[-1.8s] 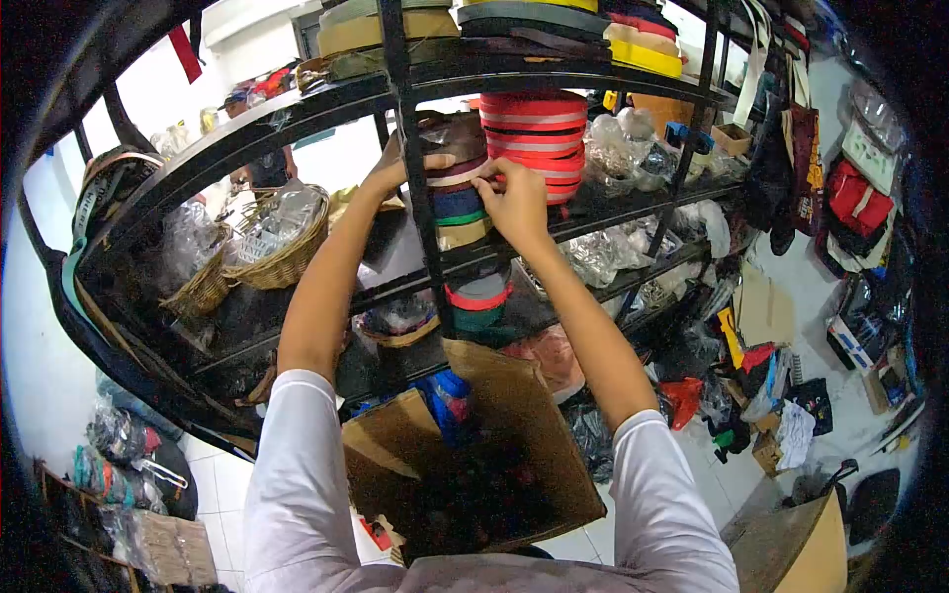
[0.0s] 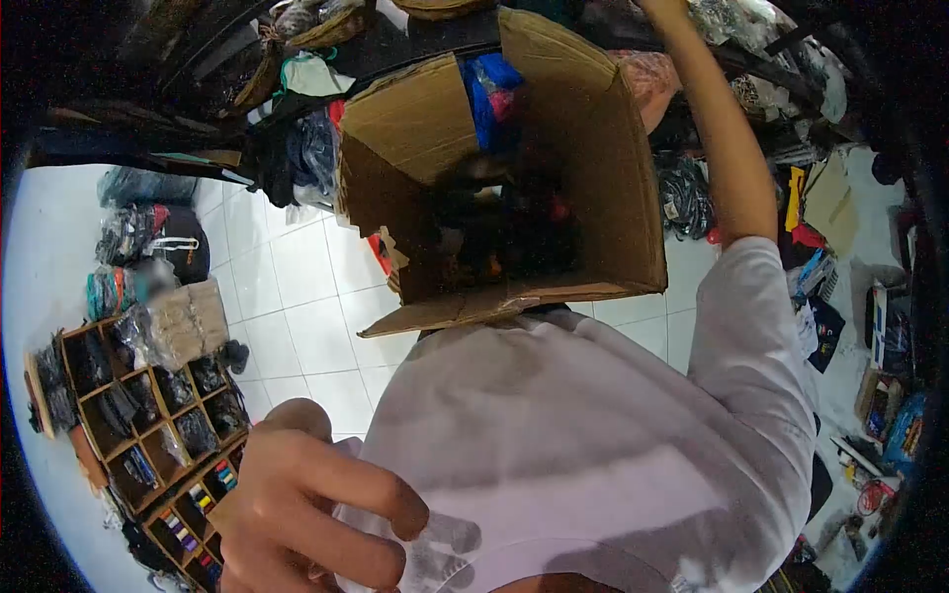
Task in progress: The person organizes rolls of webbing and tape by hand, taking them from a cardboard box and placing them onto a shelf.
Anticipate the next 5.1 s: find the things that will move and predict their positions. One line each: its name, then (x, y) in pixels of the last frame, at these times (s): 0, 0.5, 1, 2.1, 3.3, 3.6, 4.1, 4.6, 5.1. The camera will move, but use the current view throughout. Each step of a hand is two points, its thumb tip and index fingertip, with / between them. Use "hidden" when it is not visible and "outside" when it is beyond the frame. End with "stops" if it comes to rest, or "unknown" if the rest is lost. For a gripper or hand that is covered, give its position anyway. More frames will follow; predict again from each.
pink and black webbing rolls: hidden hidden hidden hidden (491, 191) (318, 145) outside outside hidden
right hand: outside (529, 181)/(518, 164) (531, 225)/(551, 187) (538, 202)/(542, 179) (468, 184)/(447, 154) (286, 168)/(288, 85) unknown

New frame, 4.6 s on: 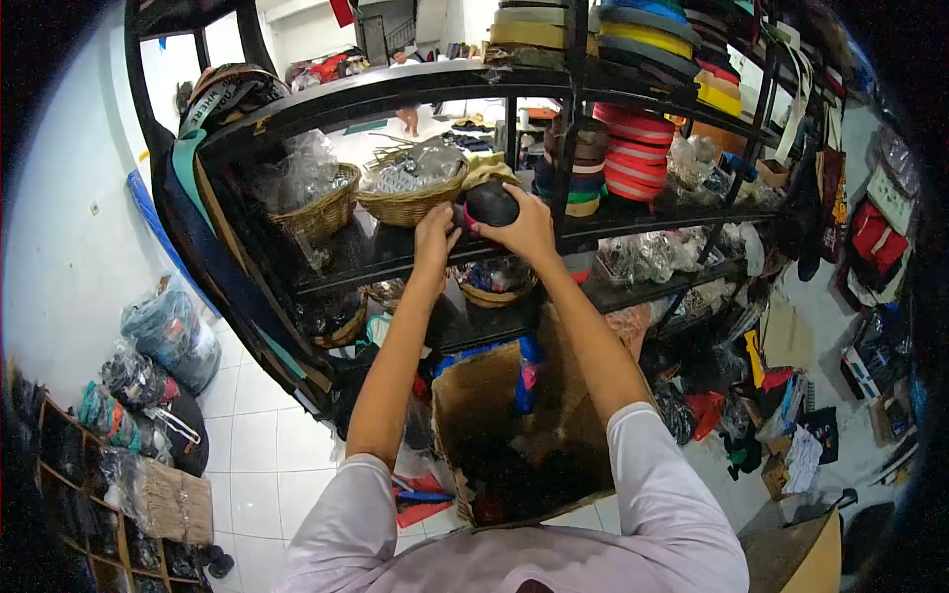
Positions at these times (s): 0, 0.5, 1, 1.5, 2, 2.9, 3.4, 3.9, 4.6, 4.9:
stack of multicolored webbing rolls: (574, 166) (574, 166) (574, 166) (574, 166) (574, 166) (586, 168) (601, 176) (602, 179) stops
pink and black webbing rolls: (488, 206) (498, 161) (428, 56) stops
left hand: (447, 209)/(451, 203) (448, 239)/(454, 221) (465, 264)/(470, 246) (484, 274)/(489, 261) (514, 171)/(517, 172) (531, 157)/(543, 180) (527, 152)/(557, 179) (562, 190)/(564, 194) (591, 142)/(565, 159) (594, 143)/(574, 159)
right hand: (476, 228)/(508, 186) (500, 177)/(504, 116) (404, 50)/(452, 32) (660, 310)/(658, 291) (685, 310)/(700, 281) (573, 206)/(632, 172) (590, 179)/(633, 178) (594, 182)/(630, 175) (596, 183)/(632, 174) (603, 183)/(633, 172)

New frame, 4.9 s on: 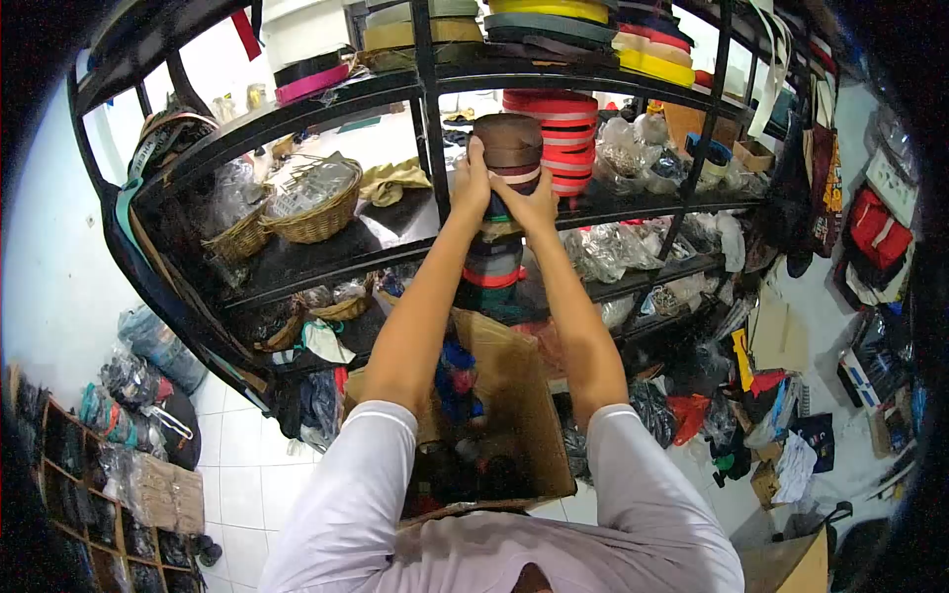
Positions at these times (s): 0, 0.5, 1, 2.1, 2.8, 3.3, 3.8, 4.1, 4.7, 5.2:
stack of multicolored webbing rolls: (509, 170) (536, 156) (320, 72) (232, 81) (208, 93) stops
left hand: (475, 137)/(473, 156) (495, 122)/(514, 138) outside (224, 47)/(233, 71) (146, 124)/(159, 114) (363, 454)/(368, 450) (446, 479)/(455, 463) (449, 473)/(457, 461) (464, 489)/(474, 473) (439, 475)/(464, 468)
right hand: (488, 180)/(542, 162) (509, 168)/(557, 149) (235, 47)/(303, 22) (151, 111)/(191, 98) (211, 82)/(253, 61) (587, 555)/(603, 546) outside outside outside (555, 558)/(571, 547)

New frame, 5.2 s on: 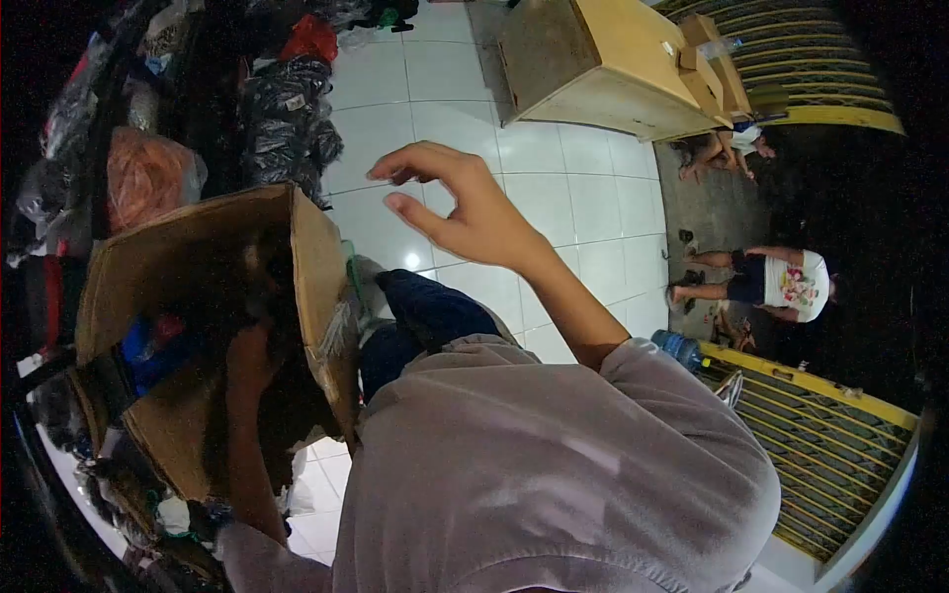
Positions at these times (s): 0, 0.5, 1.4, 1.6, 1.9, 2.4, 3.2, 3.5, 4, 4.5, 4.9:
large loosely wound brown webbing roll: hidden (208, 471) (174, 431) (113, 514) hidden hidden hidden hidden hidden hidden hidden
left hand: (278, 359)/(267, 325) (211, 506)/(155, 473) (210, 469)/(152, 460) (160, 557)/(105, 559) unknown
right hand: (400, 212)/(386, 182) (279, 507)/(191, 471) (202, 456)/(144, 392) (133, 524)/(61, 456) unknown

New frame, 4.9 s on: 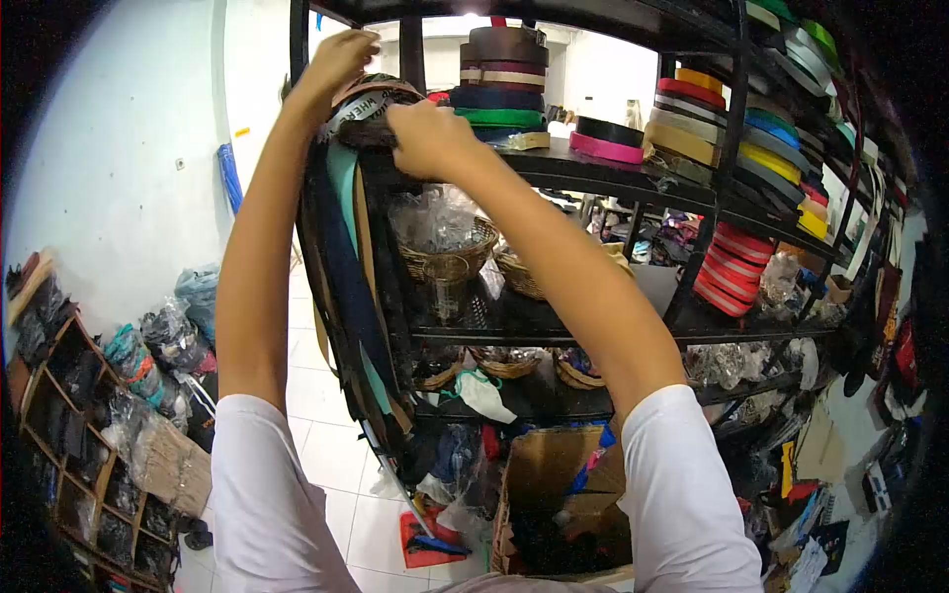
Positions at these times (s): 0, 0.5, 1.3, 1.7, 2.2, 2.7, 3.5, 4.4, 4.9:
stack of multicolored webbing rolls: (501, 87) (501, 86) (496, 58) (422, 50) (417, 67) (464, 65) (502, 74) hidden hidden
large loosely wound brown webbing roll: (371, 132) (403, 137) (403, 137) (403, 137) (405, 141) (452, 139) (501, 139) hidden hidden
left hand: (378, 36)/(380, 35) (453, 129)/(437, 90) (469, 108)/(448, 83) (402, 99)/(387, 79) (360, 148)/(381, 91) (426, 145)/(416, 74) (477, 146)/(456, 85) (550, 539)/(558, 520) (519, 580)/(515, 579)
right hand: (402, 148)/(402, 121) (493, 150)/(532, 116) (486, 117)/(503, 98) (415, 112)/(435, 93) (409, 125)/(444, 104) (455, 122)/(470, 93) (490, 123)/(512, 107) (614, 536)/(608, 529) (561, 546)/(561, 537)

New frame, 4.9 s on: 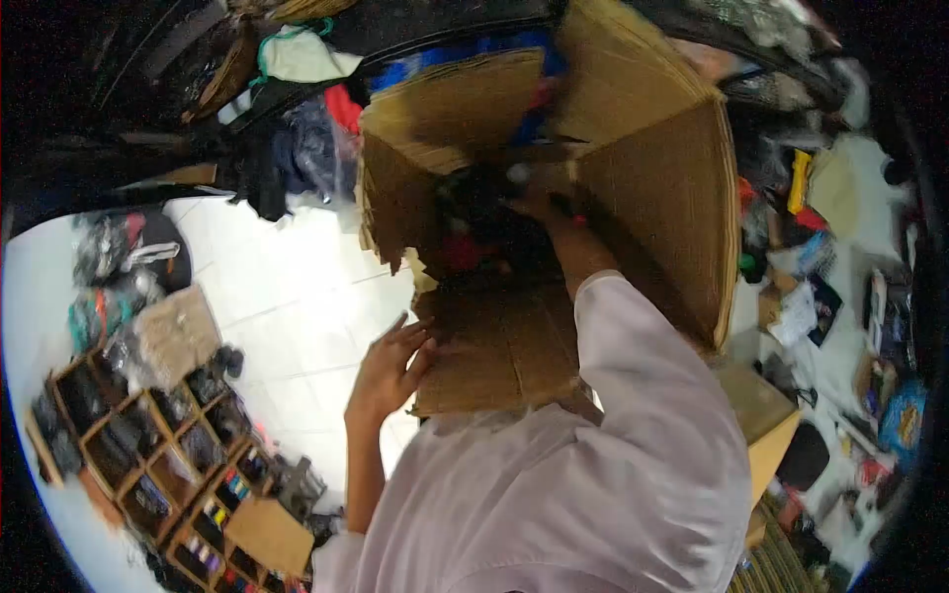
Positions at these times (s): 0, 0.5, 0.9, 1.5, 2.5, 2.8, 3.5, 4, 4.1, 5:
smooth dark brown webbing roll: hidden (480, 191) (570, 156) hidden hidden hidden hidden hidden hidden hidden
left hand: (430, 343)/(433, 330) (420, 390)/(411, 372) (408, 371)/(430, 307) unknown
right hand: (516, 229)/(517, 213) (517, 227)/(511, 216) (569, 159)/(534, 140) unknown

